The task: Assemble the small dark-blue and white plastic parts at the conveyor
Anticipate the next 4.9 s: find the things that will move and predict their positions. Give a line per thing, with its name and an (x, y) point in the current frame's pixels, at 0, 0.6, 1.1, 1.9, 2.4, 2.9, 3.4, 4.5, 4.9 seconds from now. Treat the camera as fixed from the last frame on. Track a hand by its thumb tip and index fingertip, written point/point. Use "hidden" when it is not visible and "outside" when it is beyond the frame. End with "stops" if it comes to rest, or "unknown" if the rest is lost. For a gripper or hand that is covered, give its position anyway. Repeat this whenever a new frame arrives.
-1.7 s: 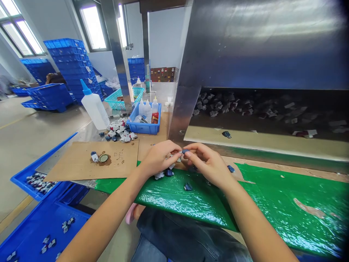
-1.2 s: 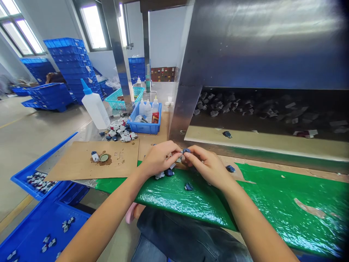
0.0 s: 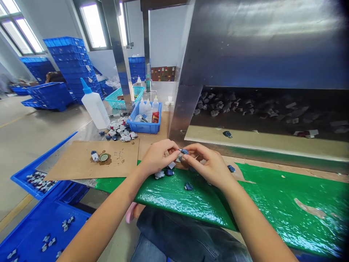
left hand: (178, 152)/(178, 153) (180, 153)/(182, 151) (179, 153)/(179, 155) (180, 150)/(183, 149) (180, 153)/(185, 151) (181, 153)/(185, 148) (180, 153)/(185, 151) (180, 153)/(182, 151) (179, 153)/(181, 153)

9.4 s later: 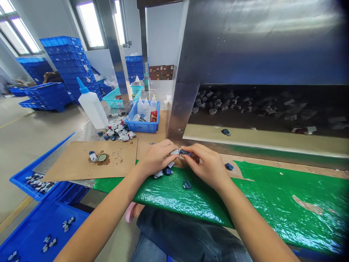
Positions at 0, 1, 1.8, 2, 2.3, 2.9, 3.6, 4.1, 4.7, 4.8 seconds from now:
small dark-blue plastic part: (184, 152) (188, 150) (182, 156) (182, 155) (183, 155) (184, 153) (182, 151) (188, 152) (190, 146) (190, 146)
right hand: (185, 154)/(180, 152) (187, 152)/(185, 148) (182, 159)/(179, 156) (182, 159)/(180, 157) (182, 158)/(181, 156) (181, 155)/(179, 150) (184, 150)/(183, 156) (189, 147)/(191, 152) (190, 146)/(190, 148) (190, 147)/(190, 148)

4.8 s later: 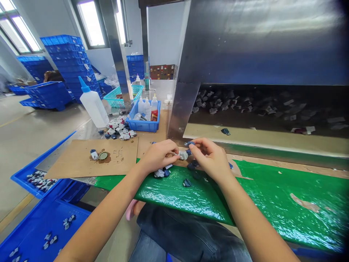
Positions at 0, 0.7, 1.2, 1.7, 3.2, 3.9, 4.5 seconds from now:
small dark-blue plastic part: (190, 145) (184, 149) (182, 150) (181, 152) (179, 151) (189, 153) (185, 156)
left hand: (179, 156)/(178, 156) (177, 157)/(179, 151) (178, 156)/(179, 152) (177, 154)/(178, 154) (175, 151)/(175, 152) (168, 144)/(171, 145) (179, 153)/(186, 152)
right hand: (190, 146)/(190, 146) (184, 152)/(182, 151) (182, 151)/(181, 155) (183, 150)/(184, 159) (179, 155)/(177, 157) (190, 148)/(193, 160) (184, 150)/(191, 163)

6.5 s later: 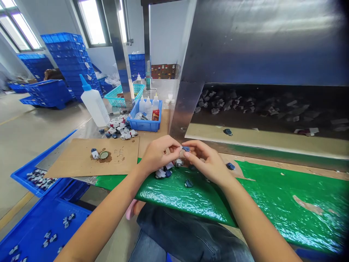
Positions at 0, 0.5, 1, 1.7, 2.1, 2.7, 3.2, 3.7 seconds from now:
right hand: (184, 152)/(181, 147) (183, 153)/(183, 147) (183, 154)/(183, 149) (182, 155)/(182, 149) (182, 155)/(181, 151) (181, 156)/(182, 152) (182, 157)/(182, 153) (181, 158)/(181, 155)

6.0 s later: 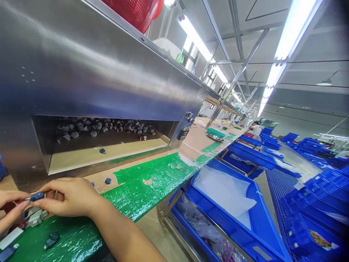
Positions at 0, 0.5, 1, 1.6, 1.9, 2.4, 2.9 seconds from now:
small dark-blue plastic part: (37, 196) (33, 203) (38, 196) (42, 188) (40, 186) (37, 184) (30, 192)
small white and red plastic part: hidden hidden hidden (30, 204) (26, 198) (28, 186) (24, 211)
right hand: (27, 209)/(39, 200) (27, 218)/(35, 206) (52, 188)/(57, 189) (37, 192)/(39, 192) (36, 191)/(35, 189) (30, 191)/(35, 188) (25, 198)/(27, 195)

